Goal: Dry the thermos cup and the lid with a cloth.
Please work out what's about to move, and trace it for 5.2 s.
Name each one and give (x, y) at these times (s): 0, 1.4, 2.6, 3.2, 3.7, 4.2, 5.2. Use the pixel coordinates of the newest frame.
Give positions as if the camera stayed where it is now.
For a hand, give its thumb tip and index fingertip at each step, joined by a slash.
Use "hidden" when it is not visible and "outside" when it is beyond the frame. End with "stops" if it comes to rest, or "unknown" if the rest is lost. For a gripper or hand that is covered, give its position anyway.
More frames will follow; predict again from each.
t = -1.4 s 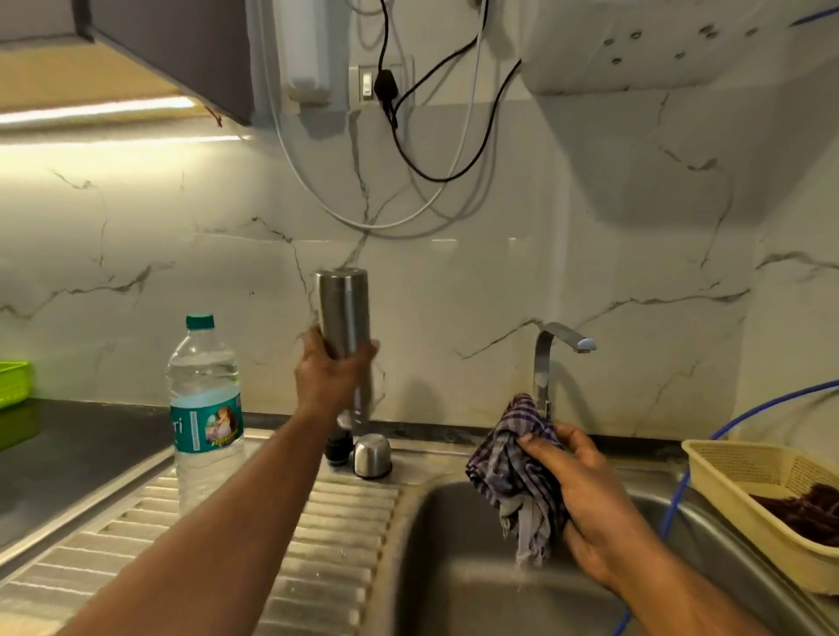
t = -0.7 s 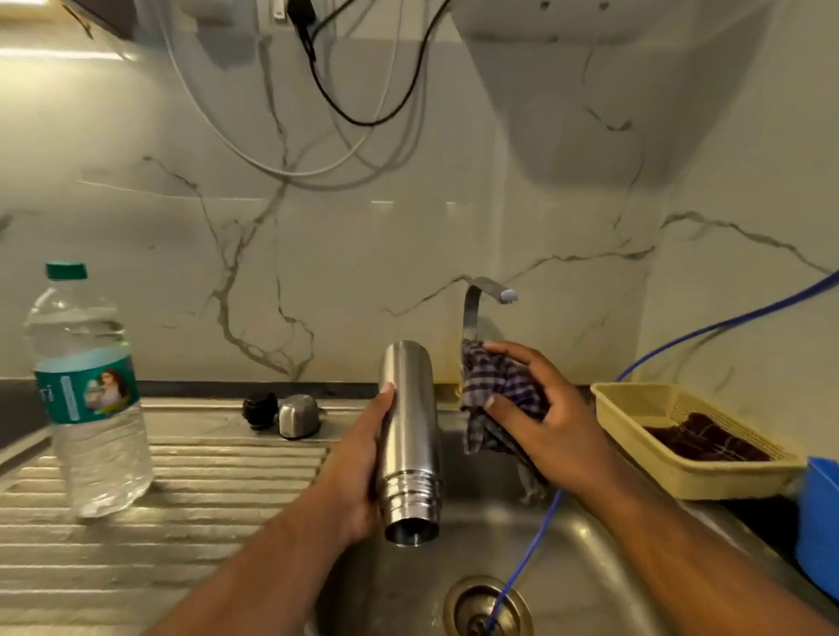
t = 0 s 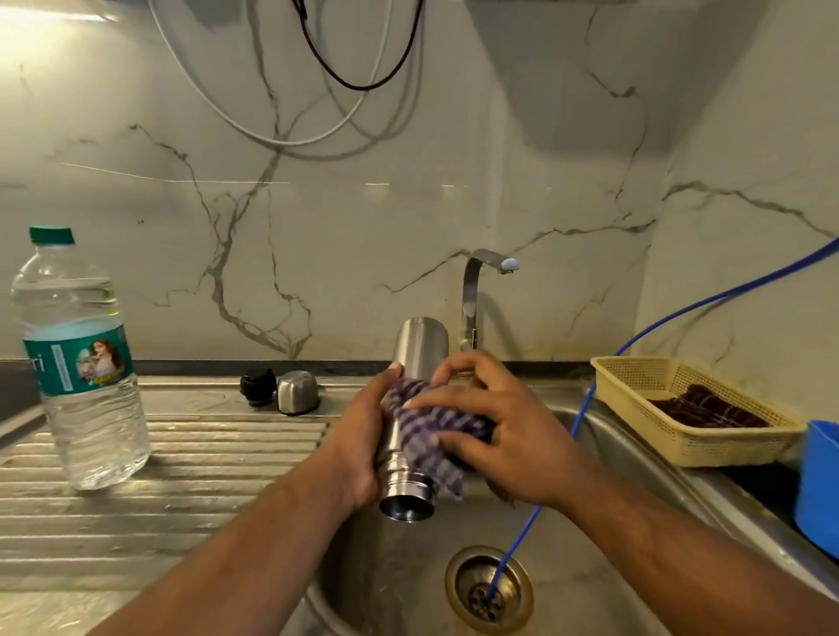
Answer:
stainless steel thermos flask: (414, 413) (407, 416) (444, 457) (426, 437) (409, 425) (394, 430) (416, 439)
purple checkered cloth: (435, 430) (412, 470) (499, 365) (456, 404) (407, 500) (399, 497) (445, 431)
left hand: (407, 365)/(442, 404) (393, 362)/(436, 404) (438, 368)/(473, 423) (421, 352)/(466, 409) (399, 348)/(433, 400) (395, 354)/(423, 409) (416, 359)/(459, 401)
right hand: (430, 434)/(408, 397) (422, 496)/(382, 456) (495, 365)/(488, 324) (451, 411)/(436, 367) (404, 510)/(370, 468) (395, 514)/(363, 464) (434, 433)/(413, 388)

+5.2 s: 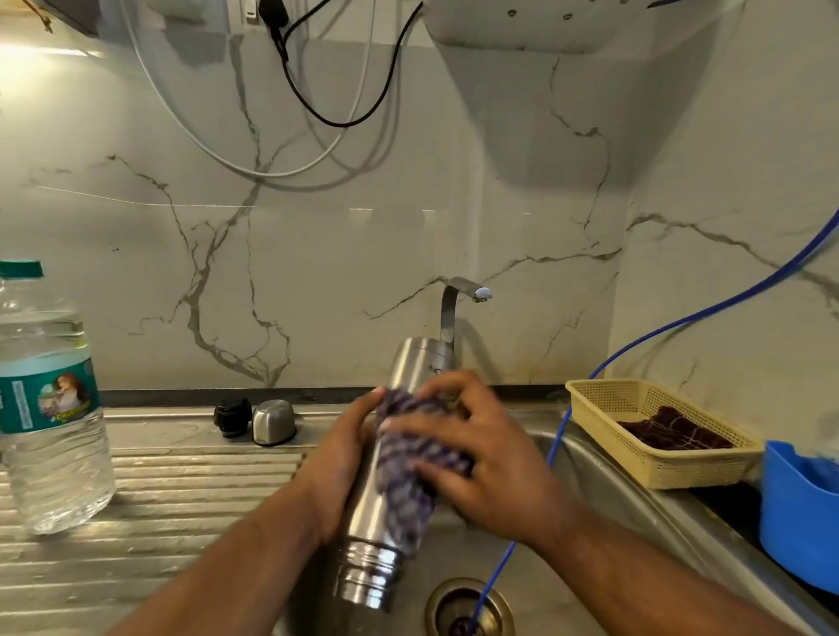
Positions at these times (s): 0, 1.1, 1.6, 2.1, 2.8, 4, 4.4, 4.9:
stainless steel thermos flask: (391, 469) (387, 470) (396, 468) (432, 486) (389, 467) (398, 440) (391, 437) (384, 437)
purple checkered cloth: (417, 462) (400, 517) (420, 461) (476, 393) (393, 495) (481, 399) (456, 390) (474, 403)
left hand: (390, 389)/(433, 430) (379, 402)/(419, 444) (385, 382)/(440, 434) (437, 397)/(467, 451) (367, 367)/(418, 427) (439, 478)/(437, 383) (436, 477)/(427, 395) (430, 473)/(428, 380)
right hand: (406, 464)/(385, 419) (402, 525)/(370, 488) (409, 461)/(389, 424) (475, 378)/(476, 344) (391, 497)/(367, 459) (475, 375)/(455, 367) (423, 405)/(440, 351) (424, 412)/(445, 358)

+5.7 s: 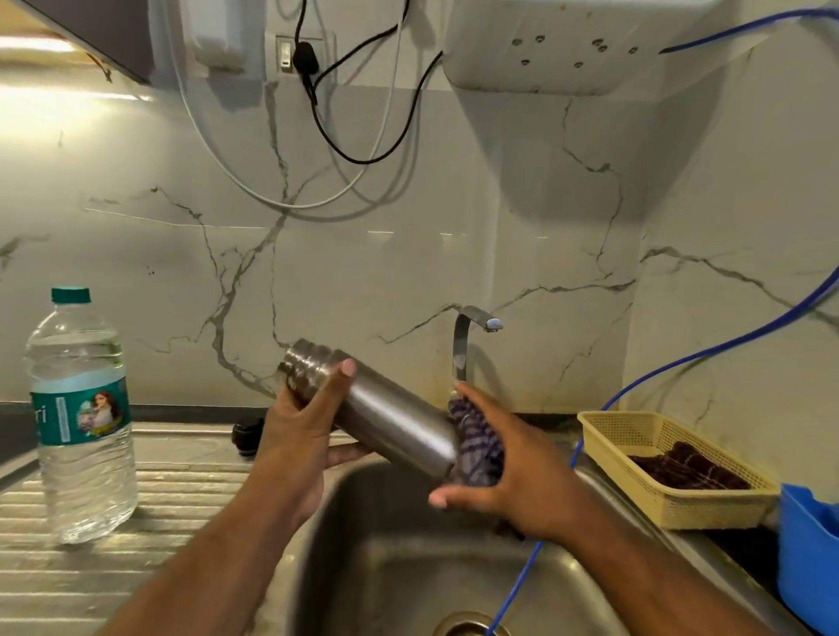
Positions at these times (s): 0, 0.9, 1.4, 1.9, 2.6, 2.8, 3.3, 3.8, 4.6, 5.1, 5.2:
stainless steel thermos flask: (383, 414) (479, 495) (492, 482) (479, 475) (457, 477) (447, 449) (444, 463) (429, 478) (445, 503) (436, 461) (458, 475)
purple checkered cloth: (478, 446) (558, 426) (557, 424) (550, 427) (536, 435) (548, 468) (544, 464) (523, 452) (545, 443) (512, 442) (516, 428)
left hand: (353, 373)/(335, 361) (485, 589)/(496, 493) (533, 558)/(475, 470) (515, 524)/(467, 466) (496, 515)/(456, 436) (446, 490)/(440, 398) (445, 506)/(435, 417) (445, 525)/(434, 435) (461, 560)/(463, 479) (471, 504)/(434, 412) (492, 493)/(467, 420)
right hand: (429, 509)/(455, 376) (526, 387)/(508, 337) (517, 382)/(530, 356) (509, 377)/(530, 354) (501, 375)/(538, 370) (516, 385)/(527, 421) (514, 400)/(524, 430) (505, 398)/(504, 417) (522, 417)/(508, 417) (515, 363)/(482, 387) (529, 348)/(499, 361)

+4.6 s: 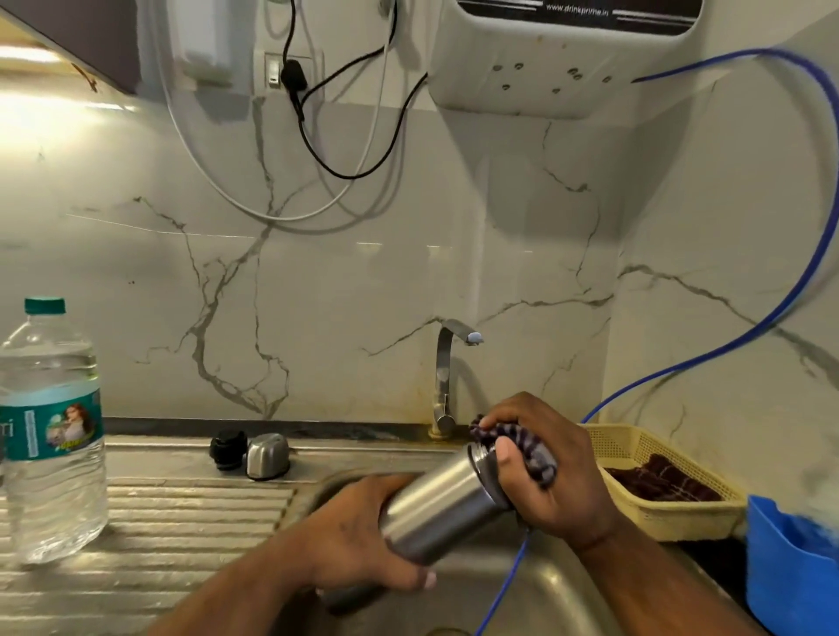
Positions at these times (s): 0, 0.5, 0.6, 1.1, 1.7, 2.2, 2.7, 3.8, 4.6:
stainless steel thermos flask: (422, 518) (414, 475) (434, 489) (387, 447) (357, 470) (322, 462) (335, 461) (417, 488) (202, 439)
purple checkered cloth: (519, 456) (488, 455) (492, 442) (431, 477) (375, 485) (395, 509) (322, 559) (464, 470) (420, 562)
left hand: (437, 576)/(440, 493) (447, 518)/(412, 425) (465, 507)/(444, 434) (388, 405)/(416, 420) (377, 435)/(359, 436) (303, 415)/(348, 454) (315, 420)/(346, 451) (431, 436)/(416, 409) (250, 414)/(188, 367)
right hand: (497, 431)/(484, 431) (491, 378)/(460, 400) (504, 363)/(477, 375) (411, 417)/(384, 420) (364, 452)/(373, 378) (392, 505)/(366, 470) (330, 562)/(300, 530) (458, 410)/(407, 434) (373, 498)/(380, 535)

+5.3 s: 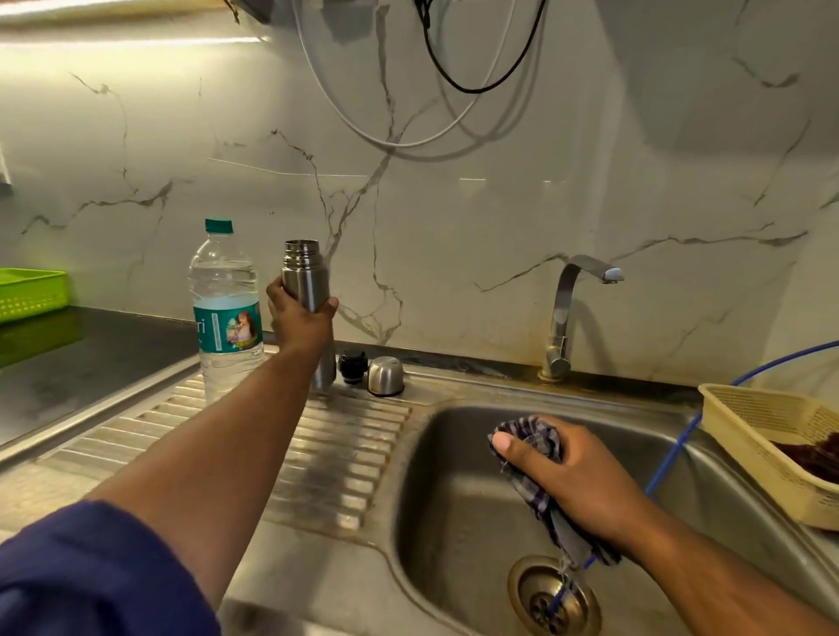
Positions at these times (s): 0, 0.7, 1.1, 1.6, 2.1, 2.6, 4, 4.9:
purple checkered cloth: (540, 475) (523, 471) (526, 462) (523, 460) (592, 473) (615, 415) (575, 433) (571, 408)
black thermos stopper lid: (353, 366) (353, 366) (381, 366) (421, 366) (466, 367) (538, 422) (561, 408) (546, 410)
left hand: (335, 302)/(286, 278) (333, 311)/(272, 287) (375, 353)/(383, 318) (354, 360)/(360, 345) (489, 385)/(464, 351) (522, 408)/(532, 412) (555, 430)/(555, 385) (546, 437)/(561, 395)
right hand: (499, 432)/(511, 457) (491, 438)/(497, 454) (495, 434)/(500, 443) (492, 439)/(499, 445) (580, 401)/(562, 437) (634, 380)/(589, 385) (586, 376)/(555, 394) (557, 379)/(560, 371)

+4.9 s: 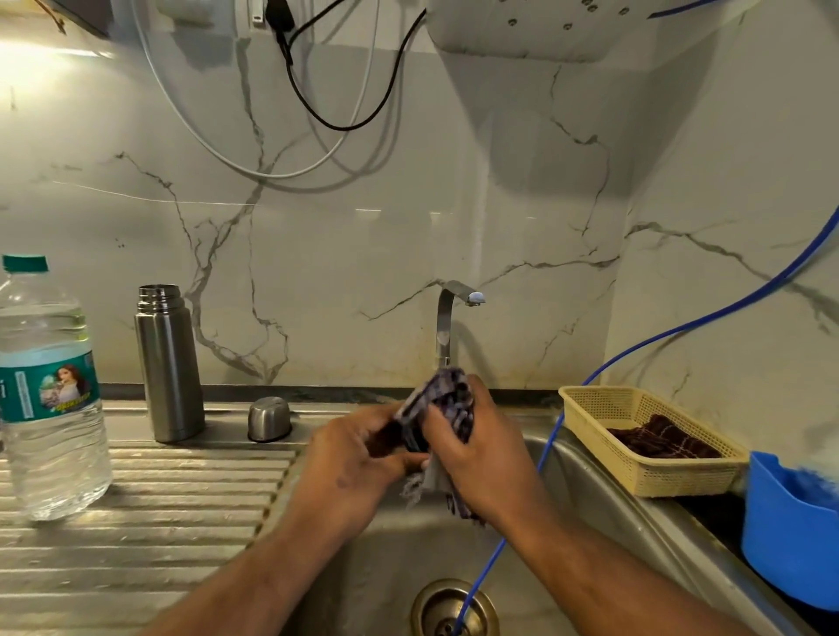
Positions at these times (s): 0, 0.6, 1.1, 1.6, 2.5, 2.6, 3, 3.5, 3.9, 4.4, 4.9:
purple checkered cloth: (439, 426) (447, 440) (450, 440) (446, 432) (447, 459) (448, 457) (445, 444) (429, 440) (449, 467) (447, 459) (437, 424)
left hand: (422, 458)/(430, 415) (416, 431)/(452, 458) (440, 441)/(427, 409) (415, 417)/(434, 422) (423, 459)/(434, 408) (427, 454)/(431, 401) (424, 444)/(428, 431) (400, 426)/(420, 464) (416, 462)/(432, 424) (421, 453)/(424, 428) (401, 415)/(439, 446)
right hand: (424, 400)/(428, 391) (430, 444)/(432, 391) (430, 399)/(429, 403) (427, 412)/(430, 400) (434, 408)/(414, 424) (441, 404)/(418, 423) (433, 406)/(424, 406) (415, 425)/(418, 405) (432, 407)/(410, 431) (432, 403)/(415, 428) (425, 419)/(427, 387)

